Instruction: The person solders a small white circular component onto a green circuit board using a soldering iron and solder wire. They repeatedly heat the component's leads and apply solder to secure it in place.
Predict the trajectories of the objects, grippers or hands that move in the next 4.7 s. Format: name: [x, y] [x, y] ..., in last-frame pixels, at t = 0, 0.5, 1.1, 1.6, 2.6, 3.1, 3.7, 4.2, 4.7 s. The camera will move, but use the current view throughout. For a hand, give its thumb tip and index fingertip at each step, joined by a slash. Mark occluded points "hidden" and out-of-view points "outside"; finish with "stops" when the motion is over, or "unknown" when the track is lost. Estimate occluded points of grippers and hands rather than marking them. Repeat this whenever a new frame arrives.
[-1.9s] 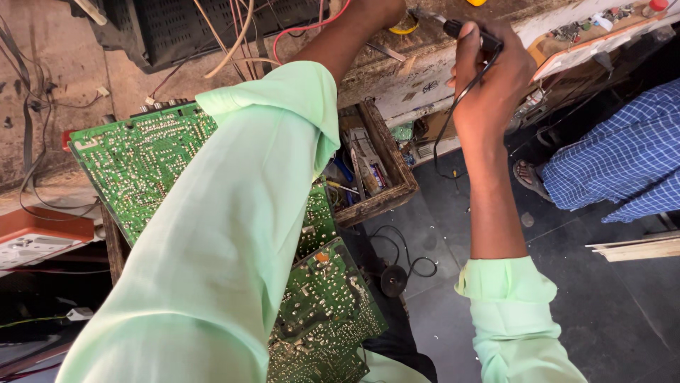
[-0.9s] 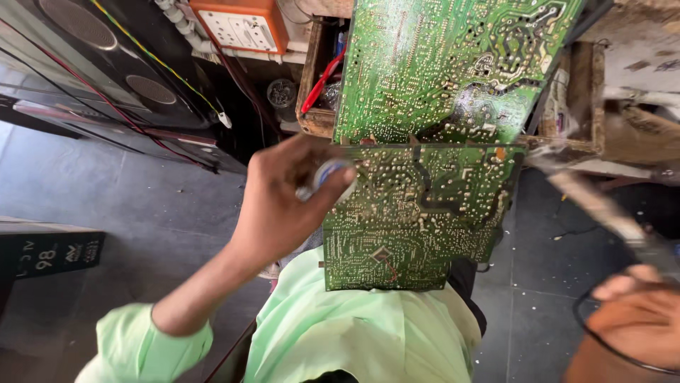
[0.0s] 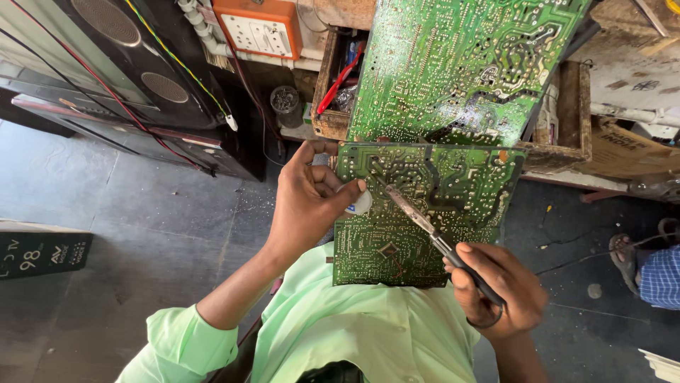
black-handled soldering iron: [439, 243] [436, 238] [430, 237] [424, 238] [422, 238] [429, 233] [436, 224] stops
left hand: [362, 184]/[341, 154] [362, 185]/[340, 156] [361, 184]/[341, 156] [362, 184]/[342, 155] [365, 185]/[344, 157] [366, 189]/[346, 157] [350, 183]/[335, 152] [360, 190]/[357, 176] [366, 193]/[363, 180]
right hand: [458, 269]/[465, 245] [455, 264]/[460, 243] [446, 263]/[459, 242] [433, 262]/[451, 242] [426, 263]/[447, 238] [431, 256]/[453, 231] [453, 239]/[471, 220] [454, 241]/[472, 223] [454, 244]/[471, 226]

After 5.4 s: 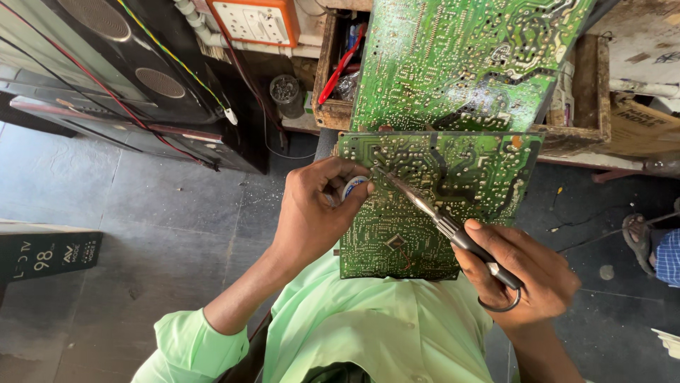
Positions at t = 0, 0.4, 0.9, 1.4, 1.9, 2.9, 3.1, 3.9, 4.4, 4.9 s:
black-handled soldering iron: [443, 222] [454, 232] [485, 207] [465, 209] [468, 209] [464, 208] [464, 208] [462, 212] [487, 226] [442, 251]
small round white spool with blue label: [357, 188] [276, 185] [225, 161] [293, 139] [328, 137] [331, 136] [333, 137] [333, 136] [323, 166] [350, 204]
left hand: [371, 186]/[366, 172] [278, 193]/[277, 182] [235, 160]/[226, 157] [296, 140]/[295, 128] [334, 140]/[330, 127] [337, 137]/[334, 127] [339, 139]/[336, 129] [339, 139]/[334, 134] [329, 166]/[325, 152] [355, 197]/[348, 194]
right hand: [462, 243]/[477, 223] [449, 263]/[448, 237] [492, 232]/[498, 218] [505, 222]/[491, 206] [506, 217]/[488, 211] [505, 216]/[486, 212] [504, 216]/[486, 211] [497, 223]/[482, 212] [515, 251]/[516, 229] [453, 277]/[468, 258]

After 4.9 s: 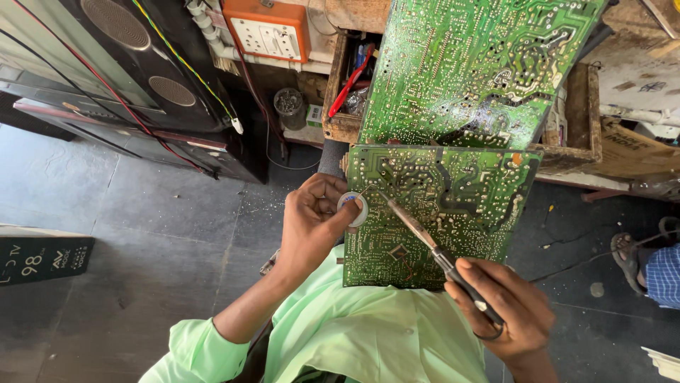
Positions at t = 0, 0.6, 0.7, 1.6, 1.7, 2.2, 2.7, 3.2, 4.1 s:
black-handled soldering iron: [440, 254] [429, 249] [428, 247] [431, 253] [430, 254] [430, 249] [431, 249] [431, 248] [424, 247]
right hand: [450, 279]/[465, 261] [439, 276]/[450, 257] [440, 275]/[450, 255] [441, 279]/[454, 263] [440, 279]/[453, 263] [440, 276]/[451, 257] [442, 274]/[449, 257] [442, 271]/[455, 254] [432, 277]/[444, 256]

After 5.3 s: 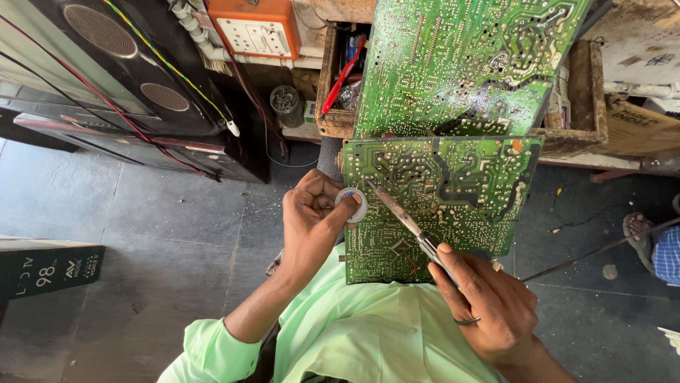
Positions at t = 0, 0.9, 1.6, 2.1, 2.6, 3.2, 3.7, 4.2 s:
black-handled soldering iron: [423, 239] [433, 238] [431, 241] [451, 223] [462, 226] [459, 239] [519, 217] [585, 212]
small round white spool with blue label: [351, 204] [349, 206] [347, 212] [354, 207] [341, 202] [337, 207] [244, 208] [256, 100]
left hand: [355, 196]/[349, 206] [354, 202]/[353, 199] [350, 207]/[350, 202] [359, 215]/[354, 201] [346, 207]/[338, 190] [346, 206]/[340, 191] [247, 202]/[245, 194] [267, 102]/[263, 95]
right hand: [433, 266]/[445, 243] [446, 261]/[460, 240] [444, 265]/[456, 244] [428, 233]/[431, 211] [463, 251]/[468, 231] [473, 266]/[480, 243] [569, 234]/[544, 232] [640, 237]/[618, 225]

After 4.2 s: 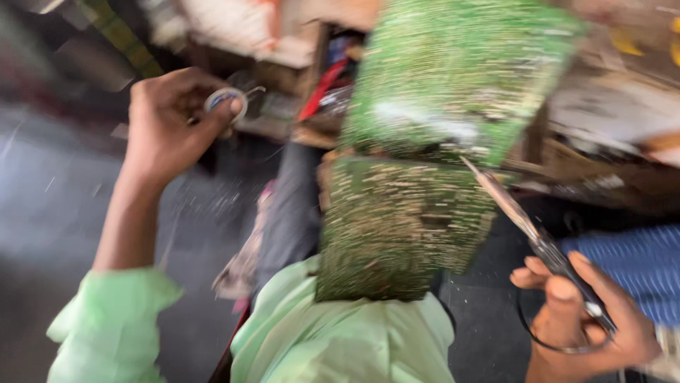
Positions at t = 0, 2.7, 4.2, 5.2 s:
black-handled soldering iron: [542, 245] hidden [438, 258] [434, 257]
small round white spool with blue label: [226, 105] [512, 133] [354, 218] [354, 215]
left hand: [239, 109]/[234, 101] [524, 141]/[504, 125] [358, 207]/[351, 217] [359, 205]/[348, 216]

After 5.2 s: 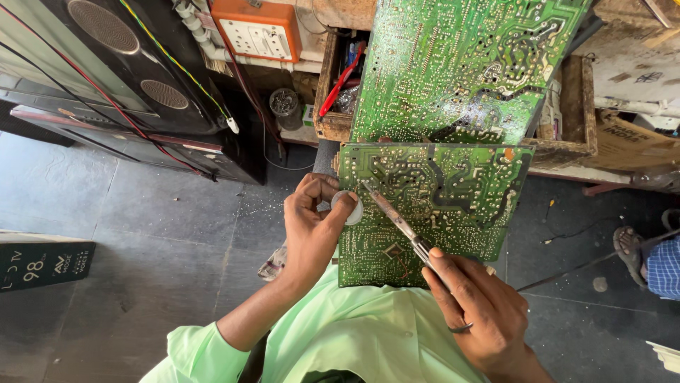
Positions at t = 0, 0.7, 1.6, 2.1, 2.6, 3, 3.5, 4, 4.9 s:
black-handled soldering iron: [418, 244] [425, 244] [441, 250] [525, 242] [457, 251] [436, 254] [435, 250] stops
small round white spool with blue label: [346, 207] [347, 211] [316, 215] [247, 189] [331, 214] [348, 211] stops
left hand: [350, 198]/[342, 208] [353, 201]/[345, 211] [318, 211]/[318, 207] [253, 190]/[249, 191] [332, 202]/[332, 204] [353, 201]/[347, 210] [354, 204]/[348, 210] [355, 206]/[349, 211] [357, 207]/[355, 207]
right hand: [427, 270]/[438, 247] [439, 268]/[451, 244] [473, 289]/[468, 253] [544, 266]/[530, 244] [471, 276]/[484, 255] [453, 280]/[464, 262] [447, 275]/[460, 258] [443, 274]/[454, 257] [445, 273]/[460, 253]

